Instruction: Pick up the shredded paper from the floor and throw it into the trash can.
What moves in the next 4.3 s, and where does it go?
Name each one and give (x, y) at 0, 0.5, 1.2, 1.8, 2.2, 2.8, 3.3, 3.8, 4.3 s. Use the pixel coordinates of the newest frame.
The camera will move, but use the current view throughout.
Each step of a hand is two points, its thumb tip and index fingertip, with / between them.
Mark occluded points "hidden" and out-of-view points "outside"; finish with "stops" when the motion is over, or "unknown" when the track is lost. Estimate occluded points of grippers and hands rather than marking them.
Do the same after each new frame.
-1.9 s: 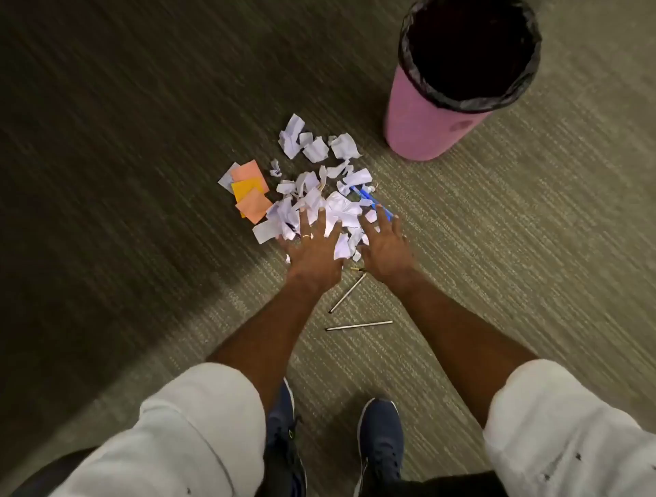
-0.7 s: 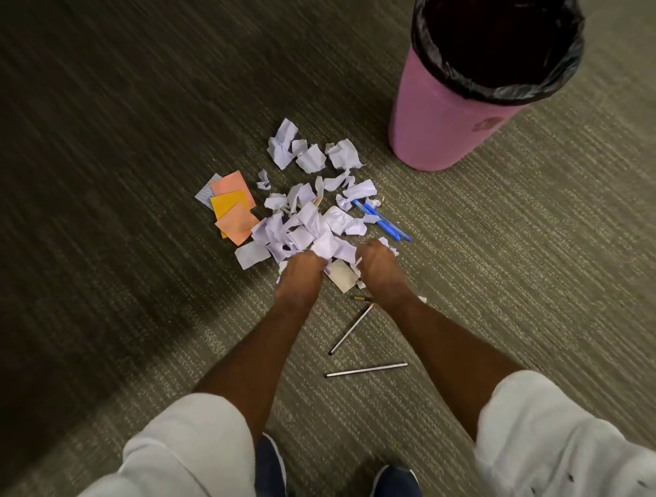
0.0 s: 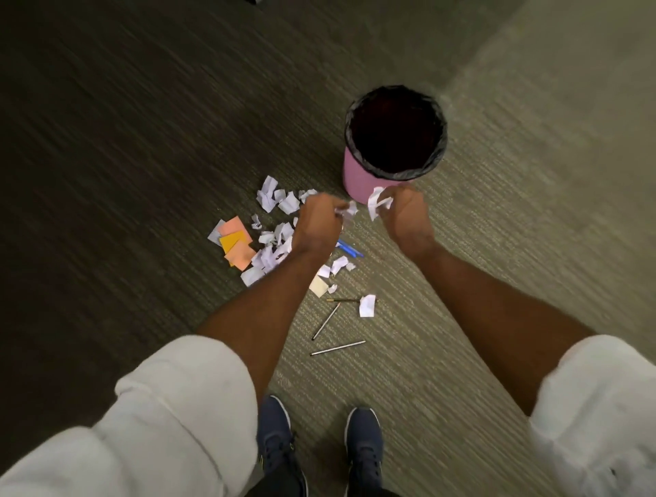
white paper scraps: (348, 211) (386, 137) hidden hidden hidden hidden hidden hidden hidden
white paper scraps: (378, 202) (415, 141) (420, 153) hidden hidden hidden hidden hidden hidden
white and beige paper scraps: (320, 282) (320, 282) (320, 282) (320, 282) (320, 282) (317, 288) (309, 278) (320, 253) (367, 157)
white paper scraps: (367, 305) (367, 305) (367, 305) (367, 305) (367, 305) (346, 290) (334, 287) (351, 254) (393, 170)
left hand: (335, 215)/(343, 200) (378, 150)/(379, 135) (405, 137)/(400, 119) (333, 266)/(331, 251) (313, 301)/(324, 272) (304, 289)/(308, 281) (305, 284)/(304, 282) (314, 262)/(315, 259) (361, 169)/(362, 168)
right hand: (384, 203)/(384, 200) (416, 147)/(417, 140) (437, 143)/(435, 126) (379, 287)/(375, 272) (368, 321)/(364, 295) (348, 290)/(349, 284) (345, 287)/(334, 276) (355, 251)/(354, 253) (403, 169)/(401, 166)

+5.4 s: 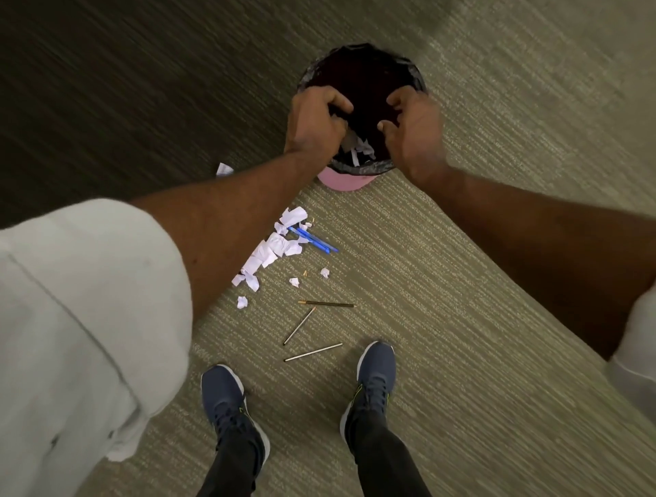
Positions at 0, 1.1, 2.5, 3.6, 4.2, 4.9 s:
white paper scraps: hidden (211, 278) (215, 279) (302, 158) (356, 112) hidden
white paper scraps: (252, 266) (252, 266) (260, 277) (344, 143) (363, 148) (363, 148)
left hand: (338, 122)/(344, 110) (232, 310)/(222, 287) (212, 296)/(216, 288) (295, 167)/(299, 153) (356, 113)/(346, 75) (260, 226)/(255, 207)
right hand: (385, 121)/(393, 98) (264, 287)/(254, 268) (258, 282)/(243, 270) (342, 164)/(338, 154) (393, 115)/(378, 95) (305, 232)/(290, 214)

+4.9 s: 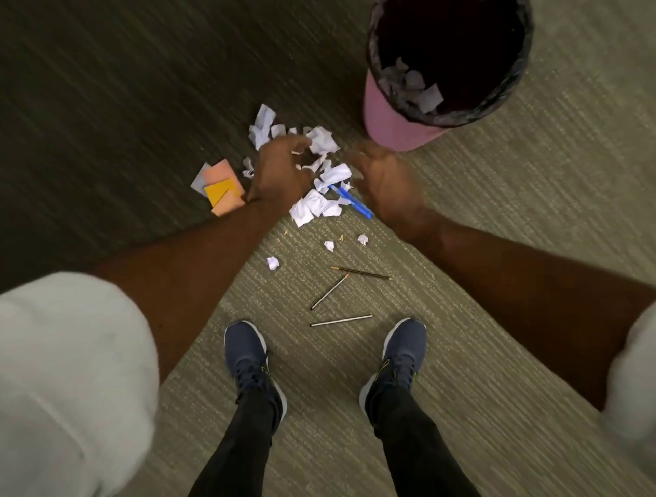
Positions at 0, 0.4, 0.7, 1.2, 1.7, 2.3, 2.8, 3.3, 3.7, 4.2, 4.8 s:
white paper scraps: (261, 217) (261, 217) (270, 211) (274, 204) (275, 216) (293, 190) (373, 118) (436, 44) hidden hidden hidden
white paper scraps: (302, 211) (302, 211) (294, 206) (286, 190) (292, 216) (315, 190) (402, 116) (473, 58) (466, 80) hidden hidden
left hand: (311, 174)/(307, 151) (271, 234)/(255, 204) (275, 234)/(267, 205) (276, 217)/(276, 208) (270, 220)/(271, 218) (286, 197)/(283, 200) (365, 128)/(358, 131) (448, 55)/(451, 18) (459, 52)/outside (330, 156)/(326, 116) (306, 239)/(300, 204)
right hand: (362, 186)/(348, 163) (318, 228)/(306, 204) (309, 225)/(286, 198) (295, 212)/(287, 196) (298, 218)/(298, 213) (314, 193)/(308, 178) (401, 119)/(401, 116) (497, 64)/(497, 69) (503, 57)/(510, 28) (396, 175)/(394, 146) (333, 230)/(314, 201)

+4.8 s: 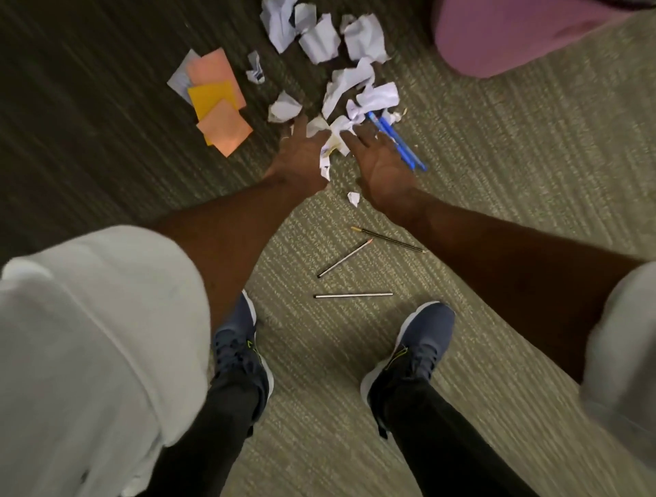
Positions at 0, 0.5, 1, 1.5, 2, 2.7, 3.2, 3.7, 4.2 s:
beige and white paper scraps: (322, 133) (319, 137) (301, 143) (307, 59) outside outside hidden hidden hidden
white paper scraps: (343, 131) (343, 132) (335, 142) (357, 68) outside outside hidden hidden hidden
left hand: (328, 184)/(325, 132) (309, 159)/(324, 143) (284, 145)/(297, 135) (284, 83)/(300, 52) outside unknown
right hand: (367, 177)/(348, 130) (363, 158)/(347, 133) (357, 144)/(350, 149) (398, 80)/(375, 82) outside outside outside (498, 129)/(482, 111) (408, 214)/(408, 195)

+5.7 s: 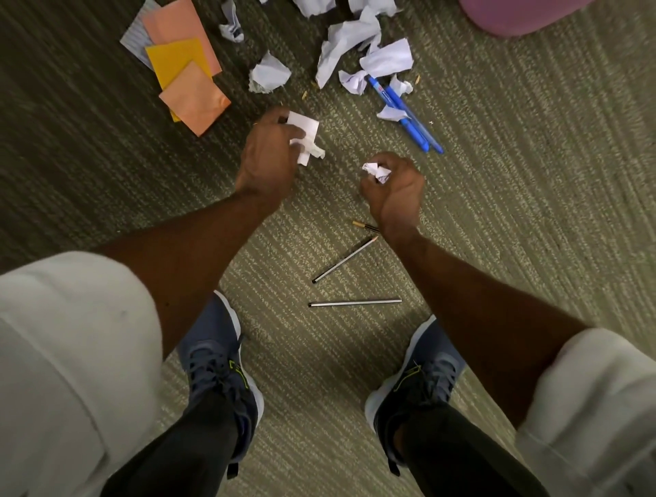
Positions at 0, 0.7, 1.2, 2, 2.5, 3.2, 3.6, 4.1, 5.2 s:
white paper scraps: (303, 137) (296, 125) (252, 66) (257, 7) hidden hidden hidden hidden hidden
small crumpled paper bits: (376, 172) (355, 158) (342, 150) (438, 49) hidden hidden hidden hidden hidden
crumpled white paper scraps: (269, 74) (269, 74) (269, 74) (269, 74) (269, 74) (269, 74) (269, 74) (269, 74) (282, 103)
crumpled white paper scraps: (345, 41) (345, 41) (345, 41) (345, 41) (345, 41) (345, 41) (345, 41) (345, 41) (322, 69)
left hand: (296, 142)/(298, 133) (296, 144)/(314, 131) (278, 84)/(254, 55) (269, 10)/(261, 28) unknown
right hand: (368, 177)/(370, 168) (352, 169)/(351, 158) (342, 155)/(336, 146) (424, 62)/(433, 46) unknown

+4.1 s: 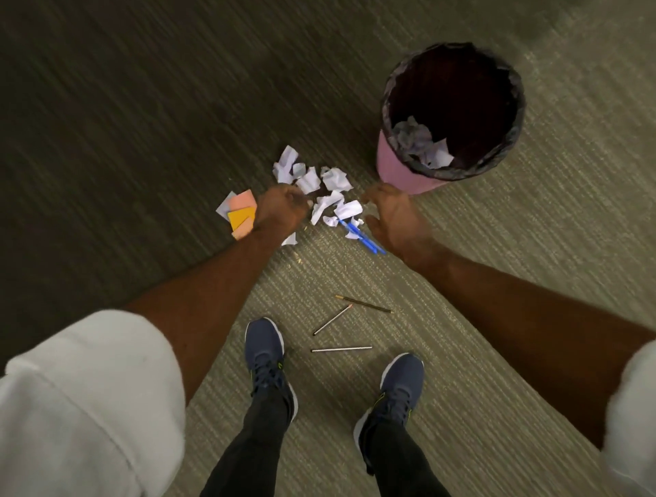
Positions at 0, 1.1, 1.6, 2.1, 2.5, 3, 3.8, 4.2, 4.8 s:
crumpled white paper scraps: (290, 240) (293, 236) (271, 208) (271, 206) (299, 181) (398, 120) hidden hidden hidden
crumpled white paper scraps: (326, 205) (315, 215) (312, 194) (308, 187) (325, 168) (442, 104) hidden hidden hidden
left hand: (310, 205)/(298, 200) (293, 239)/(299, 227) (277, 213)/(276, 209) (278, 207)/(277, 203) (307, 183)/(307, 176) (402, 130)/(404, 115) (422, 130)/(414, 97) (337, 216)/(337, 212) (359, 232)/(347, 237)
right hand: (374, 221)/(366, 205) (326, 213)/(307, 208) (313, 198)/(312, 193) (309, 195)/(312, 190) (327, 182)/(329, 176) (435, 132)/(442, 124) (457, 158)/(455, 121) (395, 221)/(387, 211) (363, 225)/(360, 217)

